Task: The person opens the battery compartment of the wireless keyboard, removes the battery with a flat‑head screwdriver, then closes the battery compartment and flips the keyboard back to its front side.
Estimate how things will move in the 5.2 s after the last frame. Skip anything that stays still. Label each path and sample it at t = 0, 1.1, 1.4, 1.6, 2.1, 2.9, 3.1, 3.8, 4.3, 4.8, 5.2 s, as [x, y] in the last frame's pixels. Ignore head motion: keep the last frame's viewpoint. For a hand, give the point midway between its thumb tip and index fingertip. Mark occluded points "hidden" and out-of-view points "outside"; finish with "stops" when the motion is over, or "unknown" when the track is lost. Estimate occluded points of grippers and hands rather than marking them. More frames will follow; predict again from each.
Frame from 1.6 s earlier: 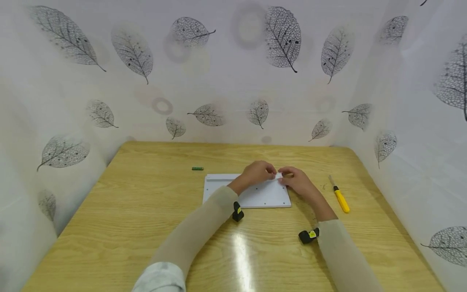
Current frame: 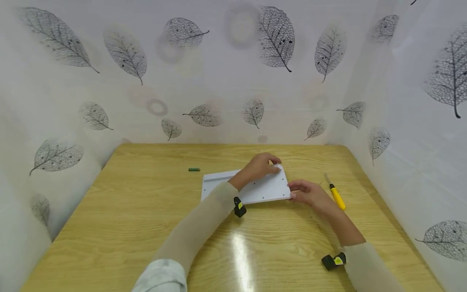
white wireless keyboard: [248, 187] [259, 177] [263, 173] [269, 170] [277, 168] [267, 168] [265, 167] [254, 169] [243, 170] [233, 172] [227, 176]
left hand: [280, 166] [282, 140] [283, 133] [285, 129] [285, 125] [269, 127] [266, 131] [249, 149] [231, 153] [210, 159] [195, 166]
right hand: [289, 191] [296, 167] [301, 159] [304, 154] [304, 148] [281, 150] [278, 150] [258, 156] [244, 162] [238, 172] [238, 180]

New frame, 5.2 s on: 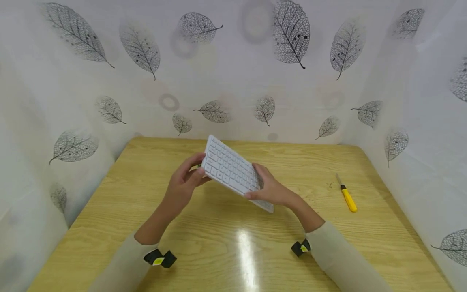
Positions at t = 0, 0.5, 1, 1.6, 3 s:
white wireless keyboard: [236, 173] [238, 180] [240, 187] [243, 190] [247, 190]
left hand: [205, 162] [201, 177] [196, 187] [200, 193] [206, 192]
right hand: [248, 178] [257, 183] [273, 183] [276, 187] [283, 177]

